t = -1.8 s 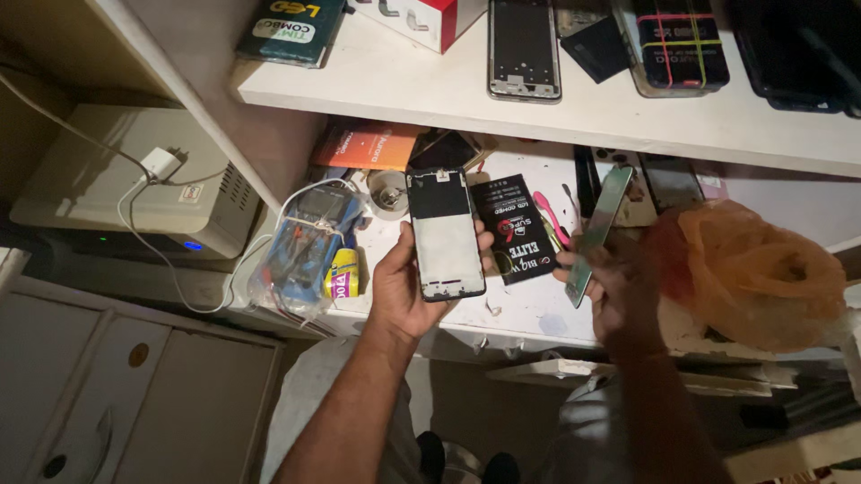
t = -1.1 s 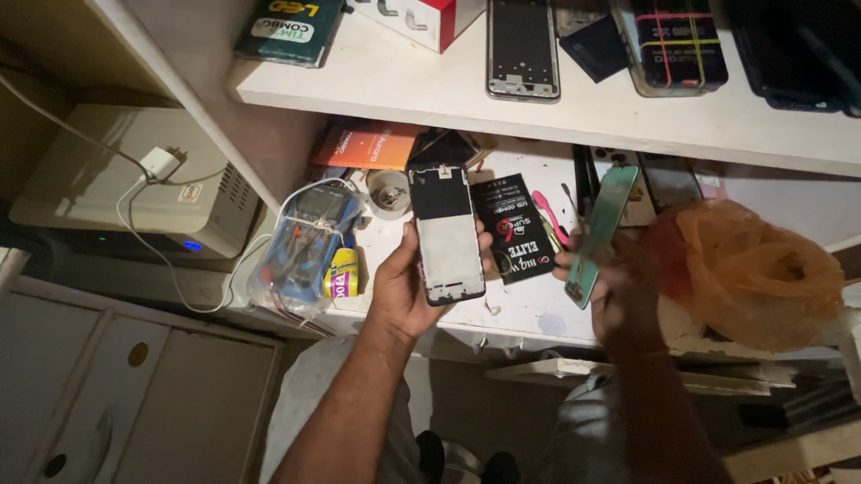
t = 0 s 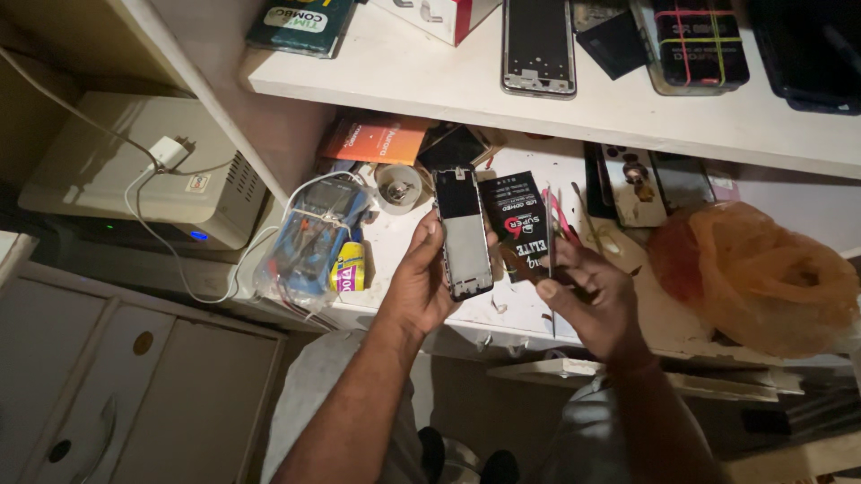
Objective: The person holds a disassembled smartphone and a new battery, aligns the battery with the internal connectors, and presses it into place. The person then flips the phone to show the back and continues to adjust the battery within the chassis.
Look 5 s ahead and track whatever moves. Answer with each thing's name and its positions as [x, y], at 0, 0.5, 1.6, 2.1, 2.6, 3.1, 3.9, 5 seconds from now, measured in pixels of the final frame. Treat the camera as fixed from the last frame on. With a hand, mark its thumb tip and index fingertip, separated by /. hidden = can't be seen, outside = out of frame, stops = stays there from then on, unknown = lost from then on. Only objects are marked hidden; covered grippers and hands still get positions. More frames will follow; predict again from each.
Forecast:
black replacement screen panel with flex cable: [550, 261] [529, 271] [522, 277] [522, 278] [525, 277] [526, 279] [518, 283] [511, 279]
left hand: [432, 223]/[457, 203] [435, 222]/[455, 201] [434, 222]/[450, 200] [441, 226]/[454, 203] [448, 229]/[457, 207] [452, 230]/[458, 211] stops
right hand: [545, 287]/[539, 255] [525, 302]/[532, 253] [519, 308]/[527, 262] [515, 307]/[525, 264] [515, 307]/[528, 262] [516, 311]/[533, 258] [510, 321]/[519, 263] [502, 318]/[515, 260]

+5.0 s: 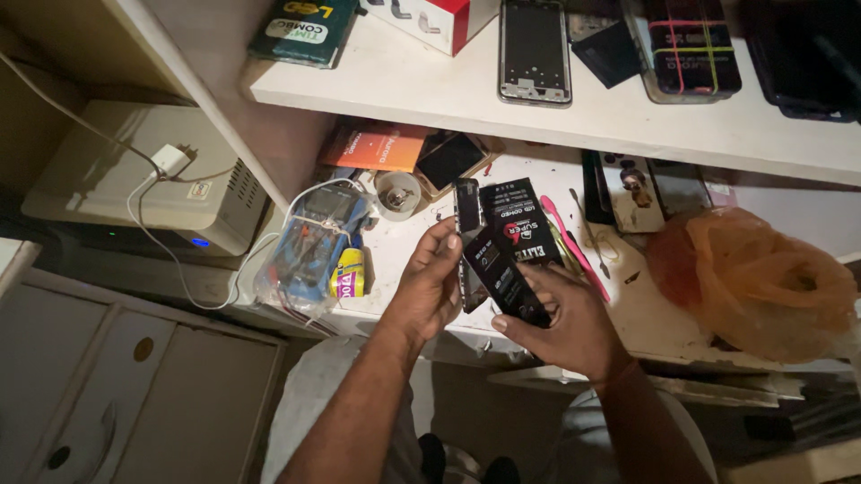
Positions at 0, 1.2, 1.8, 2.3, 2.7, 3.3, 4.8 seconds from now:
disassembled smartphone chassis: [468, 238] [462, 238] [466, 241] [456, 237] [450, 235] [452, 235] [464, 241]
left hand: [455, 239]/[464, 222] [448, 237]/[450, 219] [449, 240]/[454, 220] [439, 235]/[444, 214] [425, 234]/[438, 211] [433, 234]/[444, 208] [447, 242]/[448, 220]
right hand: [501, 323]/[513, 266] [505, 325]/[509, 289] [501, 316]/[510, 272] [506, 314]/[519, 266] [509, 312]/[522, 263] [506, 320]/[521, 268] [516, 309]/[522, 264]

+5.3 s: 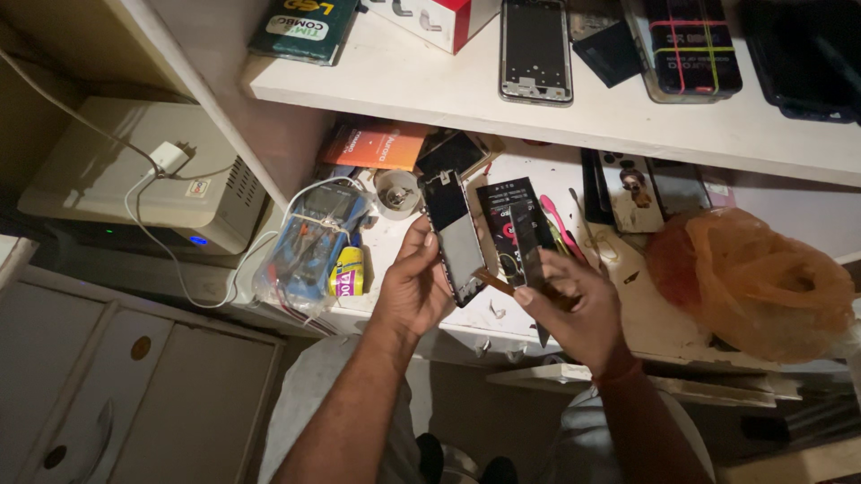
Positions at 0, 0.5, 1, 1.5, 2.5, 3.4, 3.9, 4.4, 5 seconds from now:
black replacement screen panel with flex cable: [530, 272] [523, 276] [523, 277] [522, 280] [517, 283] [509, 285] [518, 282] [517, 281] [507, 285]
left hand: [436, 237]/[446, 211] [429, 237]/[444, 210] [434, 240]/[445, 213] [444, 244]/[453, 216] [452, 242]/[458, 222] [453, 242]/[457, 221] [446, 245]/[448, 221] [443, 243]/[445, 218] [450, 248]/[447, 220]
right hand: [523, 295]/[534, 256] [520, 305]/[526, 259] [518, 308]/[527, 259] [515, 309]/[527, 261] [508, 320]/[521, 262] [500, 323]/[510, 270] [505, 315]/[519, 263] [504, 314]/[523, 260] [499, 320]/[510, 271]

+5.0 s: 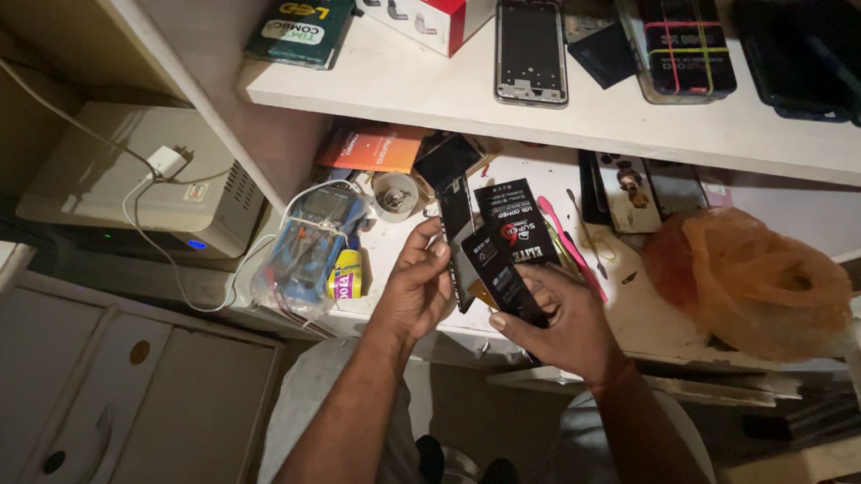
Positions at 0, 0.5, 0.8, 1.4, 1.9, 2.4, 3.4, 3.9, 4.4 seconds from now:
black replacement screen panel with flex cable: [506, 286] [504, 285] [509, 285] [509, 287] [549, 259] [567, 258] [597, 237] [578, 246] [568, 252]
left hand: [448, 250]/[445, 222] [446, 249]/[448, 221] [443, 246]/[446, 217] [442, 247]/[447, 216] [430, 240]/[441, 212] stops
right hand: [498, 321]/[508, 272] [500, 318]/[506, 271] [506, 315]/[514, 266] [507, 320]/[508, 271] [551, 278]/[541, 267] [571, 276]/[555, 243] [608, 244]/[591, 229] [591, 240]/[574, 234] [572, 270]/[572, 238]

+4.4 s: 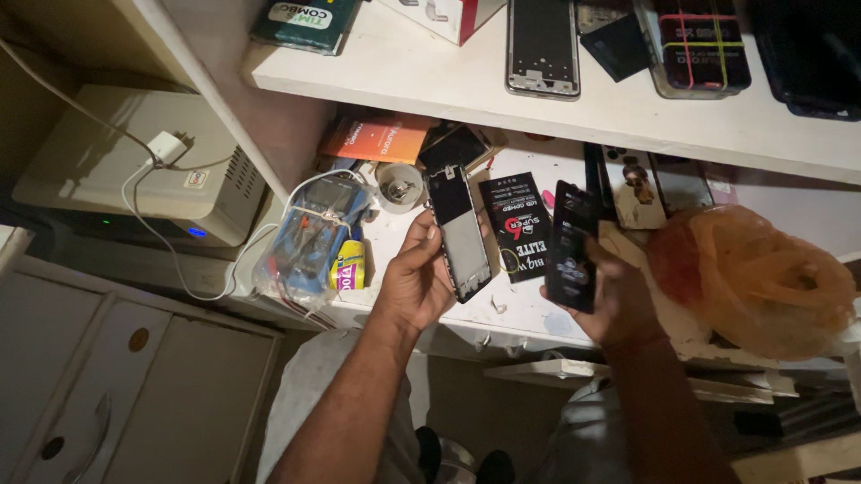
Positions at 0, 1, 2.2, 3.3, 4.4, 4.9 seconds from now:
black replacement screen panel with flex cable: [572, 247] [546, 291] [527, 297] stops
left hand: [438, 230]/[450, 206] [446, 232]/[461, 207] [448, 232]/[465, 212] stops
right hand: [575, 266]/[575, 233] [561, 272]/[530, 269] [539, 276]/[514, 277] stops

